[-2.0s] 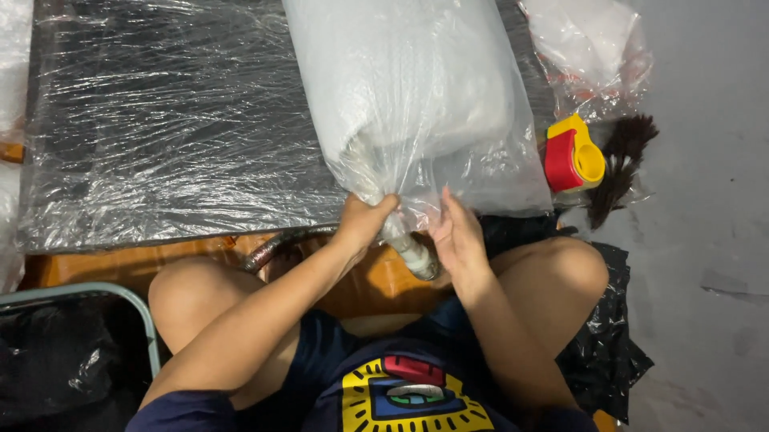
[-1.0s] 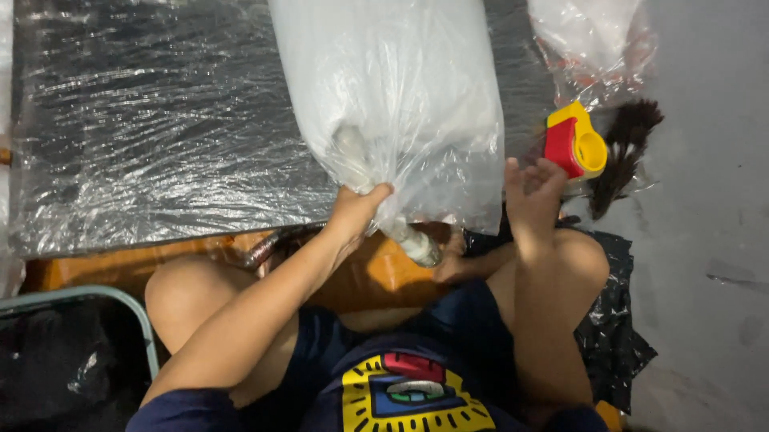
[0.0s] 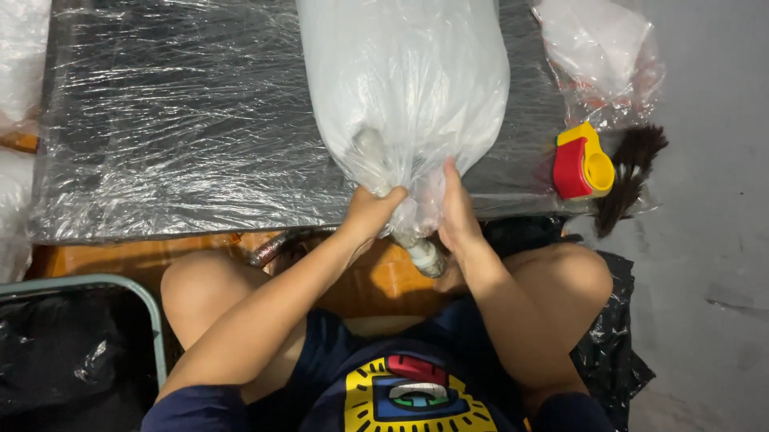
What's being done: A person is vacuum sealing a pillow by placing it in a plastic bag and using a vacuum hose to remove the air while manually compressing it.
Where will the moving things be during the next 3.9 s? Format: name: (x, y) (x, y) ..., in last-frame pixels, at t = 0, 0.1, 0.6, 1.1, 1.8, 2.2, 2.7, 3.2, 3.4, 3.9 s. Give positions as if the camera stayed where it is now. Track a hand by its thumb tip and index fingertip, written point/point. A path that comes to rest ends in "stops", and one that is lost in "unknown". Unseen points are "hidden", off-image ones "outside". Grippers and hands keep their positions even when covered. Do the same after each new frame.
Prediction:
white pillow in clear plastic bag: (402, 86) (405, 87) (397, 85) (399, 80) (405, 74) (410, 70) (407, 66) (405, 69) (411, 73) (386, 57)
vacuum hose with white nozzle: (423, 254) (425, 255) (426, 254) (427, 250) (424, 260) (433, 261) (431, 261) (416, 274) (418, 275) (409, 273)
left hand: (412, 193)/(393, 185) (413, 191)/(392, 183) (433, 182)/(396, 176) (420, 180)/(396, 178) (428, 199)/(400, 185) (412, 225)/(393, 196) (345, 104)/(306, 112) (350, 135)/(355, 156) (366, 157)/(363, 163) (170, 302)/(172, 274)
right hand: (440, 157)/(427, 168) (421, 159)/(420, 169) (405, 193)/(414, 194) (424, 173)/(410, 193) (373, 179)/(385, 175) (367, 188)/(371, 183) (378, 187)/(381, 190) (381, 184)/(390, 187) (384, 182)/(393, 186) (376, 168)/(390, 178)

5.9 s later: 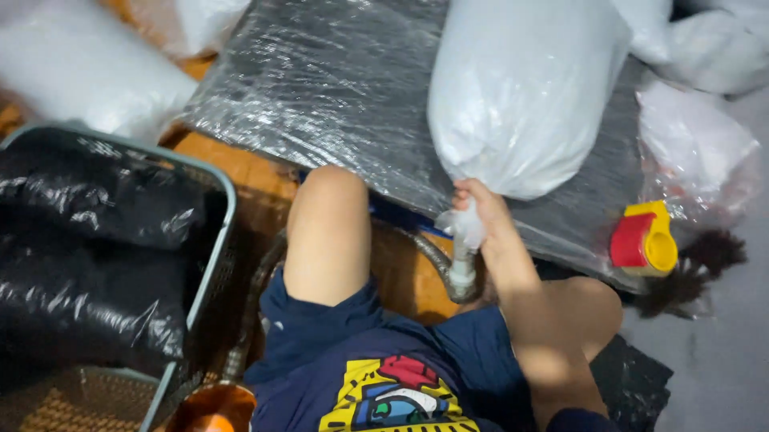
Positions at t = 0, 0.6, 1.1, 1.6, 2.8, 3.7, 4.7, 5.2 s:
vacuum hose with white nozzle: (461, 274) (471, 283) (479, 266) (477, 264) (473, 269) (471, 271) stops
right hand: (460, 180)/(469, 190) (455, 201)/(461, 209) (460, 195)/(462, 208) (457, 196)/(461, 209) (452, 200)/(455, 213) (450, 204)/(454, 215) stops

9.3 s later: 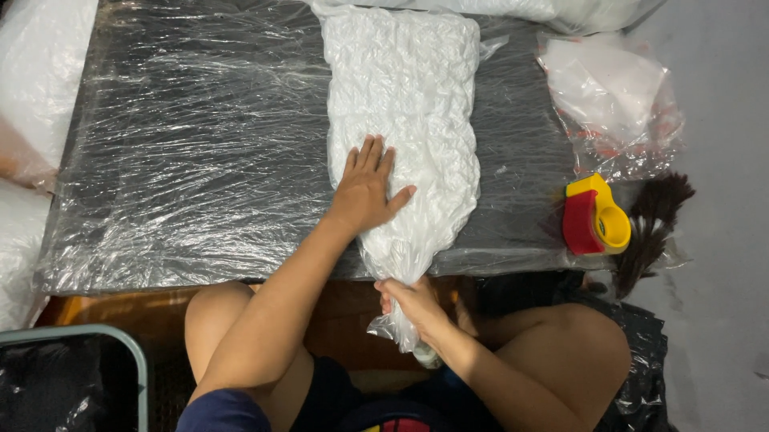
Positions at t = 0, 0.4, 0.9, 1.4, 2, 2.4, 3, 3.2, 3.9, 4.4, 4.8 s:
white pillow in clear plastic bag: (402, 140) (400, 142) (399, 143) (398, 144) (393, 151) (392, 163) (390, 169) (388, 165) (380, 162) (382, 159) (382, 170)
vacuum hose with white nozzle: (425, 355) (424, 356) (424, 357) (424, 358) (423, 364) (404, 373) (402, 378) (401, 377) (398, 378) (396, 378) (397, 384)
left hand: (416, 187)/(391, 152) (329, 135)/(323, 143) (314, 139)/(319, 145) (323, 121)/(320, 131) (304, 133)/(313, 138) (310, 124)/(313, 133) (311, 99)/(310, 111) (307, 98)/(311, 109) (288, 71)/(293, 73) (382, 42)/(382, 29) (461, 145)/(459, 140)
right hand: (379, 284)/(388, 297) (372, 285)/(383, 298) (374, 286)/(383, 299) (372, 286)/(382, 300) (376, 299)/(377, 301) (377, 322)/(374, 314) (377, 324)/(373, 320) (376, 326)/(372, 306) (373, 327)/(372, 323) (370, 331)/(372, 310) (376, 331)/(375, 313)

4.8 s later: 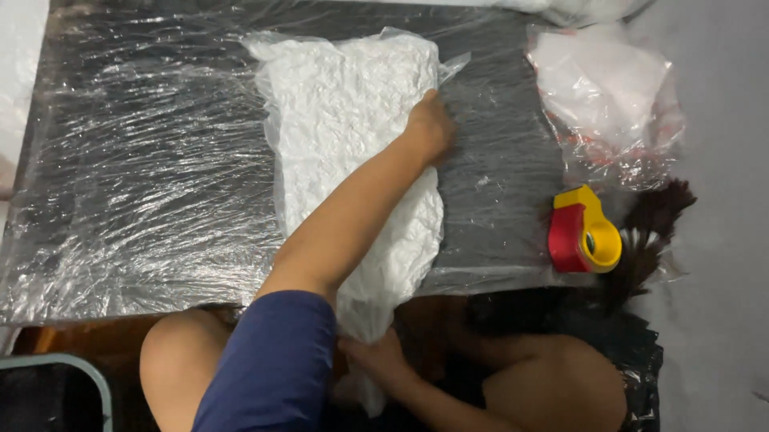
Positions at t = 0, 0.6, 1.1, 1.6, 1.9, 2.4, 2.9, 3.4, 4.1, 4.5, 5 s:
white pillow in clear plastic bag: (354, 174) (347, 175) (348, 165) (335, 164) (344, 163) (337, 153) (347, 169) (342, 172) (334, 168) (350, 168) (343, 167)
vacuum hose with white nozzle: (371, 400) (373, 400) (369, 394) (369, 398) (369, 397) (372, 391) (367, 388) (365, 390) (363, 386) (366, 373) (371, 396)
left hand: (442, 141)/(439, 136) (433, 130)/(438, 132) (436, 89)/(433, 78) (429, 82)/(427, 78) (445, 70)/(436, 59) (435, 46)/(432, 28) (449, 216)/(440, 194) (475, 237)/(438, 221) (459, 260)/(424, 230) (501, 206)/(460, 210) (262, 174)/(261, 193)
right hand: (349, 346)/(351, 325) (347, 347)/(353, 326) (344, 344)/(346, 324) (341, 342)/(355, 308) (340, 340)/(347, 317) (343, 339)/(353, 306) (344, 339)/(342, 321) (338, 338)/(337, 318) (325, 330)/(334, 339) (332, 321)/(343, 302) (328, 324)/(338, 325)

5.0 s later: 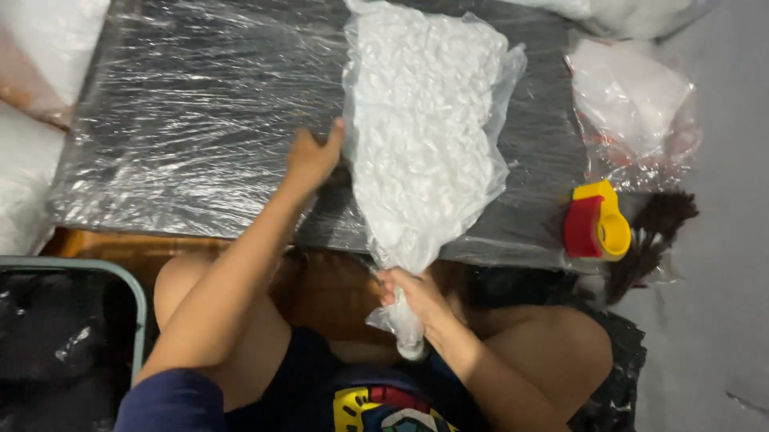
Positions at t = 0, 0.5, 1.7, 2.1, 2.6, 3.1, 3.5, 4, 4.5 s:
white pillow in clear plastic bag: (423, 132) (428, 134) (426, 155) (426, 159) (427, 157) (418, 160) stops
vacuum hose with white nozzle: (411, 346) (401, 347) (409, 361) (406, 360) (413, 359) hidden hidden hidden hidden
left hand: (348, 123)/(334, 144) (340, 134)/(348, 143) (350, 102)/(349, 116) (350, 72)/(345, 97) (339, 57)/(341, 63) (381, 28)/(378, 30) (408, 21)/(396, 23) (423, 36)/(412, 36) (425, 6)/(417, 7)
right hand: (380, 274)/(387, 278) (385, 270)/(394, 272) (392, 309)/(387, 300) (389, 307)/(388, 291) (394, 310)/(390, 306) (383, 316)/(388, 285) (381, 319)/(388, 291) (376, 320)/(390, 279) (380, 320)/(387, 286)

